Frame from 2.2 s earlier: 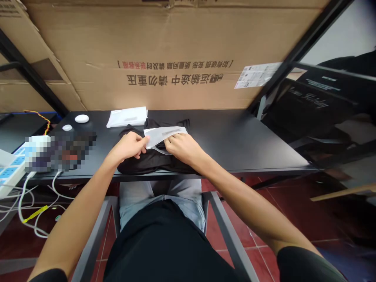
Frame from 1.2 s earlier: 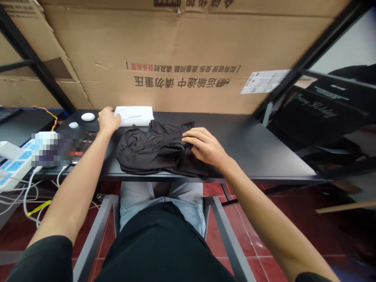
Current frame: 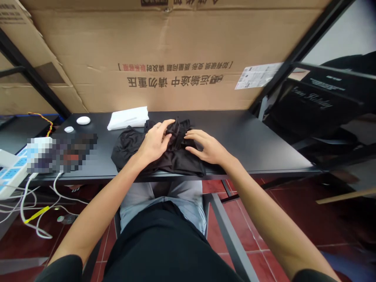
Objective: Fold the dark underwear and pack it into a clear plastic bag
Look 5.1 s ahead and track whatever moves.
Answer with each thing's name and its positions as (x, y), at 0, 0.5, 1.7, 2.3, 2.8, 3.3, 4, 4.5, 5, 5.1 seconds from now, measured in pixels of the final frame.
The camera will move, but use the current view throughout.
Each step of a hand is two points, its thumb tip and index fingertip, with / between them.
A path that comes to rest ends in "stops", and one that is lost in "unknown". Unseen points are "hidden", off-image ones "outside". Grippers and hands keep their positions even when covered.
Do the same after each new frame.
black underwear: (175, 136) (171, 138) (160, 134) (165, 137) (168, 133) (164, 137) stops
left hand: (168, 134)/(174, 121) (166, 146)/(164, 136) (120, 131)/(121, 129) (140, 172)/(150, 160) (148, 128)/(150, 128) (142, 137)/(143, 129) (141, 142)/(141, 134) stops
right hand: (188, 147)/(184, 140) (187, 147)/(190, 149) (195, 128)/(194, 127) (193, 165)/(183, 166) (191, 134)/(186, 134) (182, 142)/(179, 131) (185, 143)/(181, 137) stops

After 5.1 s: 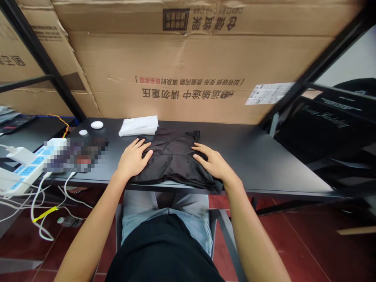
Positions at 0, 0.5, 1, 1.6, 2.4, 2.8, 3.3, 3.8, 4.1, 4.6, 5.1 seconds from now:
right hand: (194, 155)/(190, 149) (194, 155)/(190, 149) (194, 155)/(190, 149) (194, 155)/(190, 149) (194, 155)/(190, 149) (194, 155)/(190, 149) (194, 155)/(190, 149) (194, 155)/(190, 149) (194, 155)/(190, 149) (194, 155)/(190, 149) (196, 143)/(197, 128)

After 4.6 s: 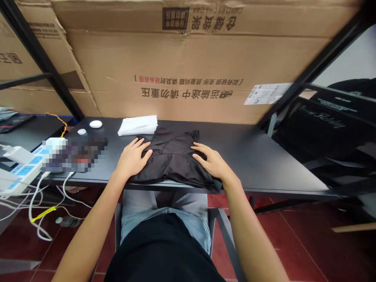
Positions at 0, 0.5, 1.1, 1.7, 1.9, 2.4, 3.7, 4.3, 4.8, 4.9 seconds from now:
black underwear: (172, 147) (172, 147) (177, 141) (173, 157) (173, 156) (169, 147) (172, 147) (170, 151) (177, 145) (184, 147)
left hand: (150, 150)/(150, 143) (154, 140)/(152, 128) (156, 133)/(159, 132) (140, 179)/(147, 166) (131, 178)/(137, 176) (134, 137)/(134, 137) (163, 134)/(172, 133) (162, 157)/(155, 152) (168, 143)/(174, 139) (176, 144)/(182, 138)
right hand: (194, 154)/(190, 148) (196, 142)/(197, 127) (200, 133)/(195, 131) (206, 178)/(199, 169) (208, 188)/(202, 182) (206, 143)/(205, 140) (183, 146)/(174, 144) (182, 158)/(174, 156) (180, 165)/(163, 160) (179, 166)/(165, 165)

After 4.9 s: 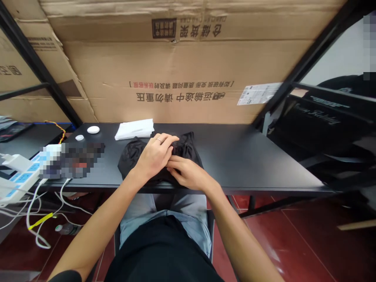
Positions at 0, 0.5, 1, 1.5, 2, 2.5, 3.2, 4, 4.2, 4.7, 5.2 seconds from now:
frosted clear plastic bag: (135, 128) (135, 128) (135, 128) (135, 128) (136, 129) (139, 128) (170, 146) (172, 137) (173, 141) (171, 148) (173, 150)
black underwear: (177, 148) (175, 154) (177, 148) (172, 148) (185, 145) (188, 145) (207, 146) (171, 147) (173, 149) hidden hidden
left hand: (170, 146)/(176, 140) (170, 149)/(163, 150) (175, 146)/(170, 143) (165, 136)/(164, 136) (128, 132)/(131, 128) (129, 129)/(131, 129) (163, 150)/(166, 148) (159, 143)/(156, 147) (163, 143)/(163, 149) (161, 157)/(152, 150) (153, 160)/(148, 165)
right hand: (174, 167)/(161, 167) (189, 160)/(176, 148) (188, 158)/(179, 154) (185, 154)/(167, 140) (195, 154)/(184, 139) (196, 156)/(188, 144) (202, 149)/(201, 140) (184, 145)/(173, 140) (182, 147)/(178, 147) (167, 163)/(164, 160) (157, 167)/(156, 164)

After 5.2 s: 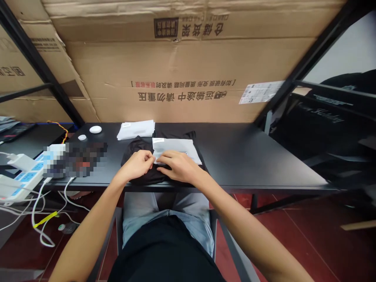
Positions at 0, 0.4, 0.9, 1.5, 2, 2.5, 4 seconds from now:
frosted clear plastic bag: (175, 149) (175, 149) (167, 148) (168, 147) (171, 148) (172, 150) (211, 125)
black underwear: (160, 175) (160, 175) (160, 175) (160, 175) (160, 175) (160, 175) (169, 150)
left hand: (155, 159)/(151, 165) (154, 159)/(150, 162) (153, 151)/(149, 156) (169, 154)/(168, 157) (170, 155)/(170, 157) (164, 153)/(164, 157) (158, 132)/(158, 130)
right hand: (160, 166)/(158, 164) (160, 160)/(163, 165) (173, 155)/(179, 161) (181, 159)/(177, 160) (179, 160)/(176, 158) (188, 157)/(185, 159) (188, 131)/(187, 131)

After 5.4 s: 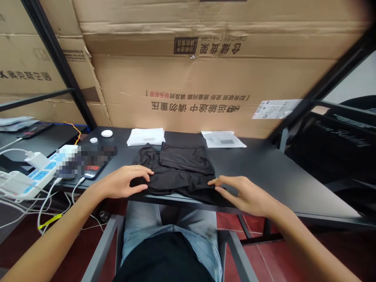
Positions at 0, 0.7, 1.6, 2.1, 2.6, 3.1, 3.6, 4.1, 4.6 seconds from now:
black underwear: (181, 169) (177, 159) (163, 161) (189, 163) (178, 160) (178, 159) (188, 165) (192, 162) (198, 167)
left hand: (145, 186)/(148, 182) (152, 149)/(150, 144) (135, 157)/(139, 155) (175, 155)/(182, 155) (171, 168)/(165, 159) (172, 156)/(171, 156) (187, 163)/(183, 157) (191, 164)/(185, 161) (188, 152)/(185, 154)
right hand: (215, 186)/(215, 189) (209, 155)/(211, 155) (163, 176)/(159, 164) (205, 164)/(196, 156) (197, 172)/(185, 167) (189, 176)/(178, 170) (200, 173)/(192, 168) (200, 174)/(197, 171) (208, 174)/(197, 159)

